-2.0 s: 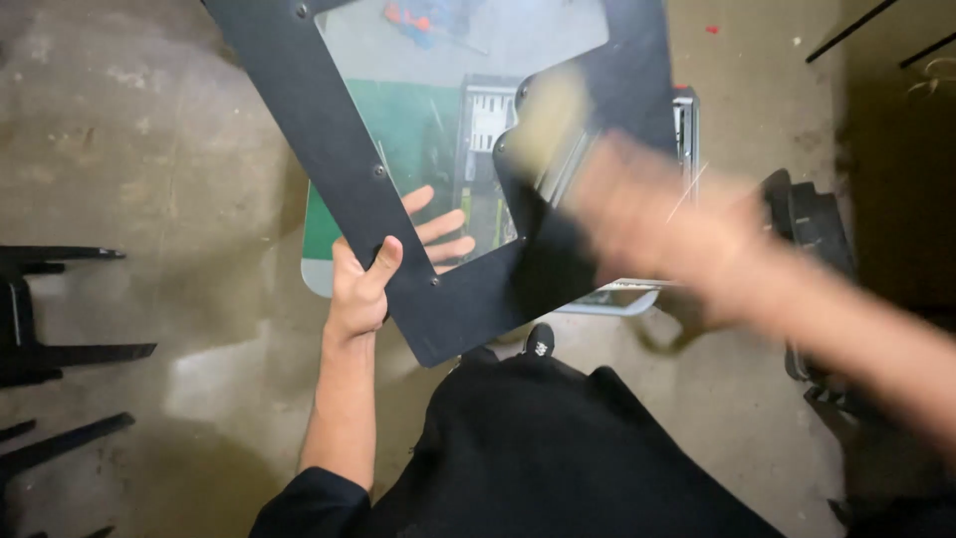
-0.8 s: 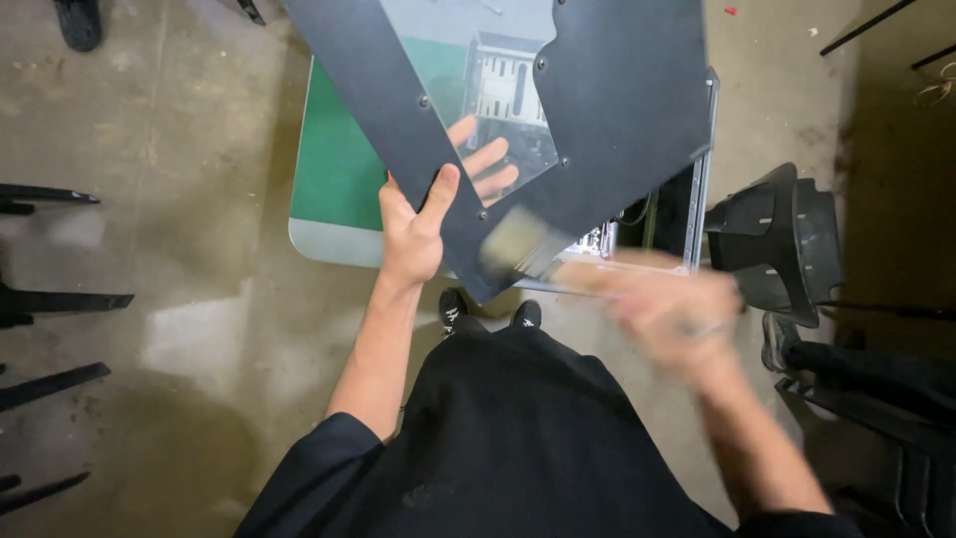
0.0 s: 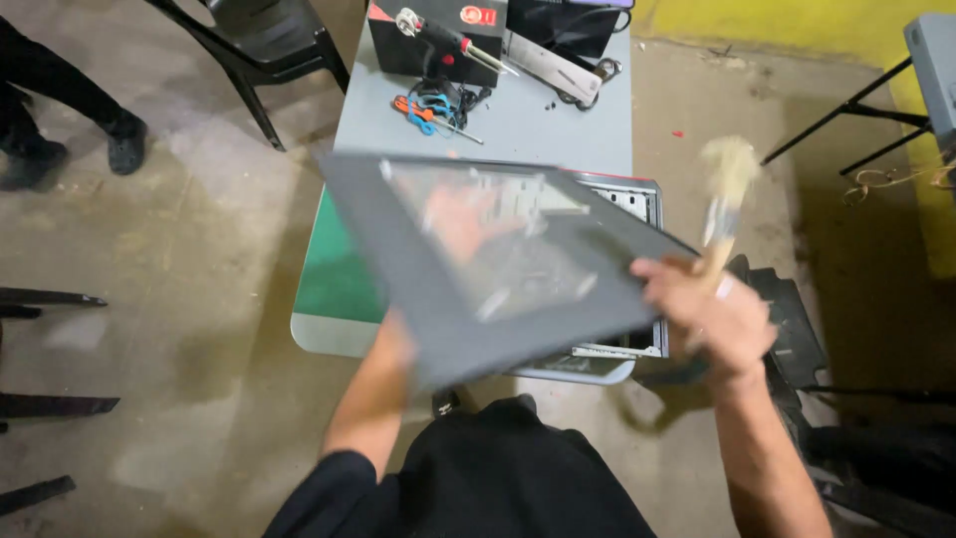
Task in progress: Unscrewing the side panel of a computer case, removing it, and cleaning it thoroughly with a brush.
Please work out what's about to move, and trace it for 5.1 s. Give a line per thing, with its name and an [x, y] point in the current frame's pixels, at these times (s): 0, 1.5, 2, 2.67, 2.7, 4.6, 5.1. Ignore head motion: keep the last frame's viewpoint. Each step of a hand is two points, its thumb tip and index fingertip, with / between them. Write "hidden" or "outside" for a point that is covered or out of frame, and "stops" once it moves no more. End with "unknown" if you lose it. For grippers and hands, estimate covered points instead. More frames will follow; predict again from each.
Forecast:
black side panel with clear window: [508, 254] [569, 231] [592, 237] [578, 225] [583, 220] [671, 248] [546, 221]
wooden-handled paintbrush: [720, 232] [636, 194] [594, 173] [526, 250] [516, 263] hidden [799, 259]
left hand: [437, 164]/[459, 159] [469, 293]/[490, 265] [484, 295]/[506, 272] [453, 275]/[483, 258] [453, 272]/[482, 252] [478, 251]/[501, 234] [436, 273]/[432, 263]
right hand: [660, 285]/[646, 288] [633, 221]/[624, 221] [570, 233]/[567, 204] [528, 291]/[524, 257] [518, 320]/[513, 284] unknown

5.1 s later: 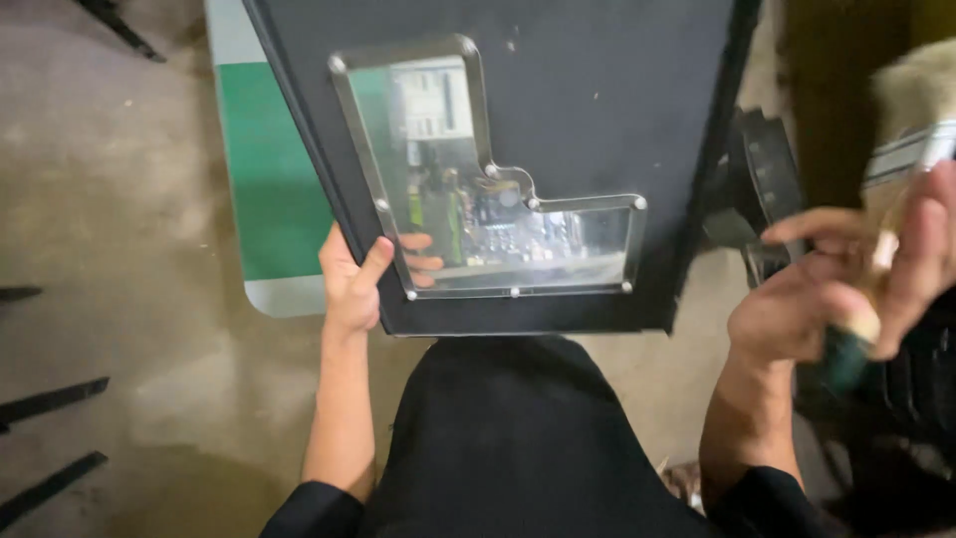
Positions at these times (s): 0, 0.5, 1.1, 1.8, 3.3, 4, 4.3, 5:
black side panel with clear window: [515, 142] [467, 129] [347, 169] [132, 363] [78, 320] [84, 315] [75, 302] outside
wooden-handled paintbrush: [893, 209] [586, 95] [558, 23] [385, 106] hidden [403, 105] stops
left hand: [391, 240]/[384, 220] [362, 261]/[367, 245] [282, 305]/[277, 296] [167, 465]/[155, 460] [82, 442]/[58, 432] [64, 424]/[56, 416] [52, 415]/[49, 407] [185, 105]/[185, 90]
right hand: [831, 303]/[905, 206] [551, 161]/[536, 137] [449, 56]/[451, 24] [393, 166]/[378, 149] unknown

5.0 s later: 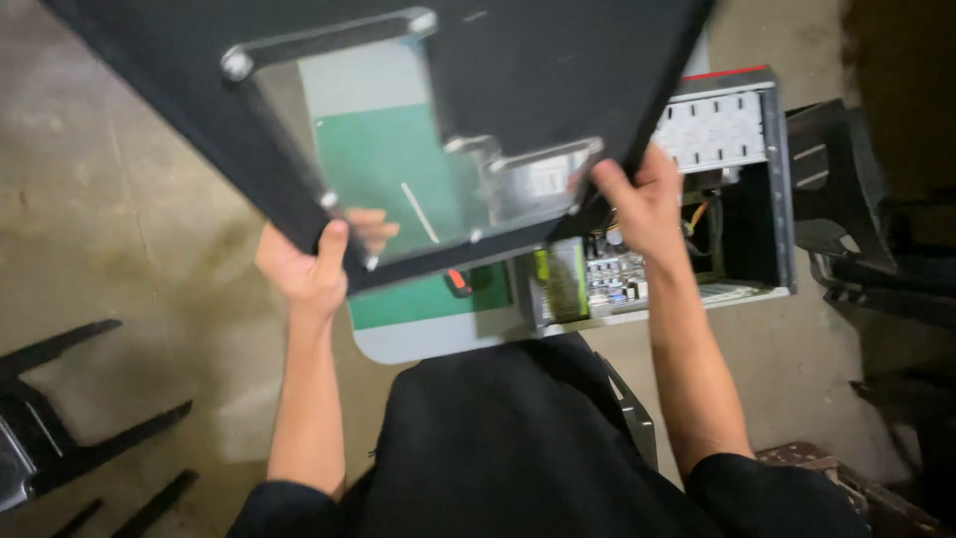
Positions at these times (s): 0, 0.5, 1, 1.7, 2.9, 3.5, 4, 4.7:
black side panel with clear window: [441, 90] outside outside [611, 16] [591, 44] [586, 51] [583, 54] [577, 36]
left hand: [345, 222]/[337, 201] outside outside [552, 35]/[549, 21] [536, 61]/[536, 52] [533, 63]/[541, 55] [535, 57]/[539, 45] [534, 35]/[519, 12]
right hand: [590, 166]/[594, 153] outside outside outside [707, 17]/outside [713, 26]/[695, 12] [717, 23]/[702, 11] outside

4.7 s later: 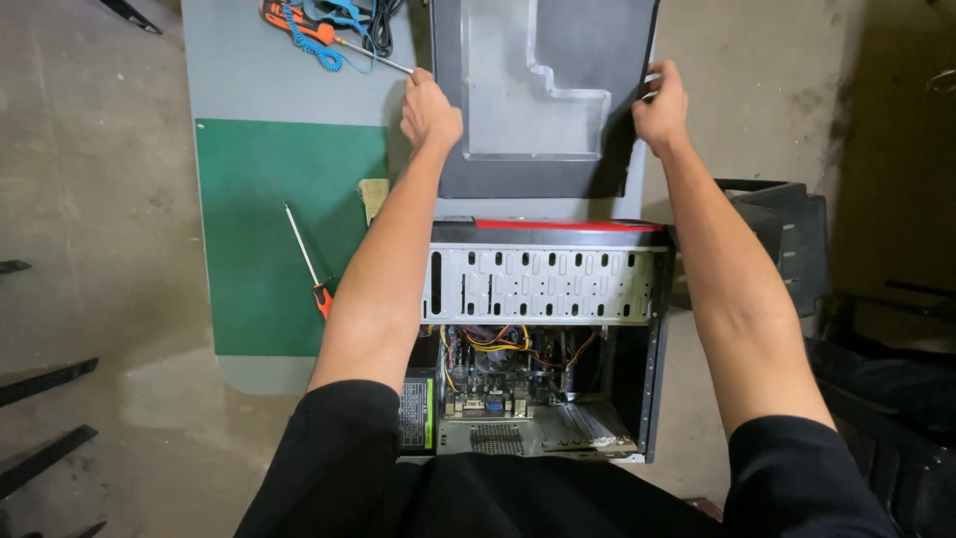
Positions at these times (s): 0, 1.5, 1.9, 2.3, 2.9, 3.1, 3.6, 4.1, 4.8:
black side panel with clear window: [541, 75] [551, 49] [551, 73] stops
wooden-handled paintbrush: [373, 199] [373, 199] [373, 199] [373, 199] [373, 199] [373, 199] [373, 199] [373, 199] [346, 215]
open computer case: [523, 341] [523, 341] [523, 341] [512, 318] [513, 295] [522, 284] [517, 293] [530, 292] [479, 343]
orange and black screwdriver: [314, 276] [314, 276] [314, 276] [314, 276] [314, 276] [308, 298] [318, 289] [325, 312] [280, 358]
left hand: [441, 112]/[427, 83] [449, 109]/[442, 92] [447, 139]/[433, 114] [384, 368]/[356, 333] [379, 339]/[363, 308] [326, 329]/[318, 314] [333, 325]/[316, 305] [343, 330]/[320, 315] [340, 275]/[332, 272]
right hand: [647, 106]/[645, 76] [638, 112]/[648, 93] [667, 133]/[681, 117] [657, 372]/[654, 335] [647, 357]/[653, 333] [649, 357]/[654, 335] [645, 369]/[640, 350] [642, 368]/[640, 353] [559, 479]/[575, 470]

